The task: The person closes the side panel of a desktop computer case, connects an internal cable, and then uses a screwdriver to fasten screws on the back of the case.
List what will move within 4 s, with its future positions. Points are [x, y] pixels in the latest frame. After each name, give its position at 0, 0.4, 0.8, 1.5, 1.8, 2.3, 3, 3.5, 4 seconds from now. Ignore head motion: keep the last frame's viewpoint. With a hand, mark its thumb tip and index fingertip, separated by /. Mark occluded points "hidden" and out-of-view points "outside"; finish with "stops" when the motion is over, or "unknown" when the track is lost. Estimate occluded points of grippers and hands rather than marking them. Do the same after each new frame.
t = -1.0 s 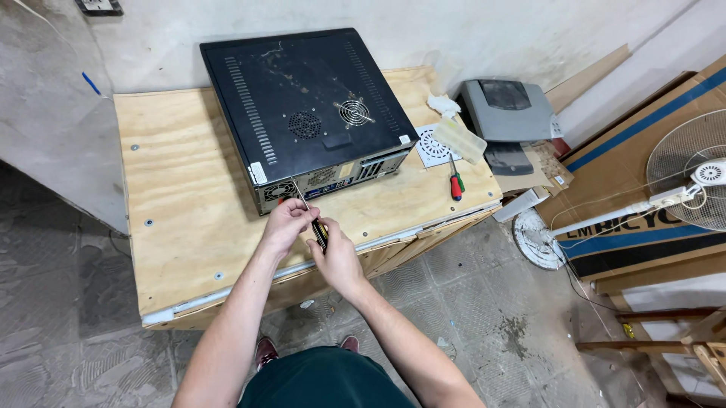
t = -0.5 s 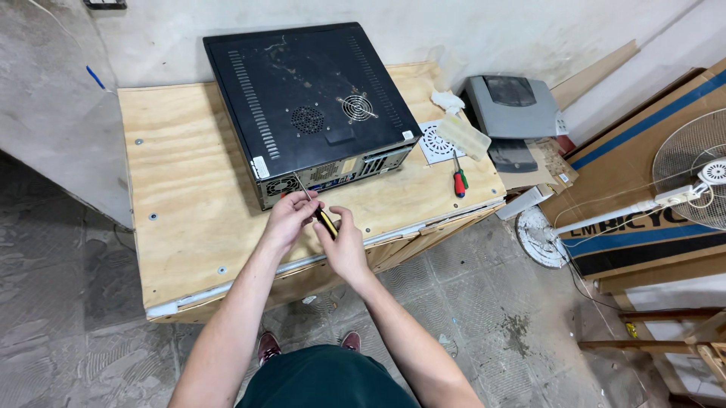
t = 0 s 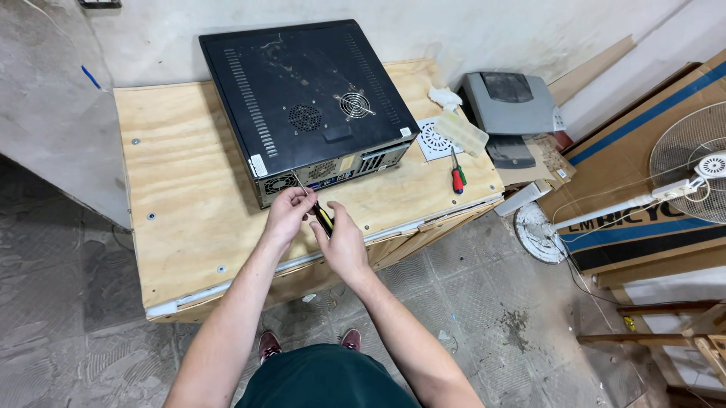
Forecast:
left hand: [315, 193]/[313, 190] [273, 167]/[251, 147] [274, 161]/[254, 138] [274, 162]/[257, 141] stops
right hand: [313, 223]/[329, 203] [313, 221]/[314, 204] [320, 210]/[316, 206] [307, 214]/[318, 199] [313, 209]/[315, 204] [313, 210]/[313, 200] [317, 205]/[313, 202] [313, 211]/[316, 203] [313, 213]/[313, 203]

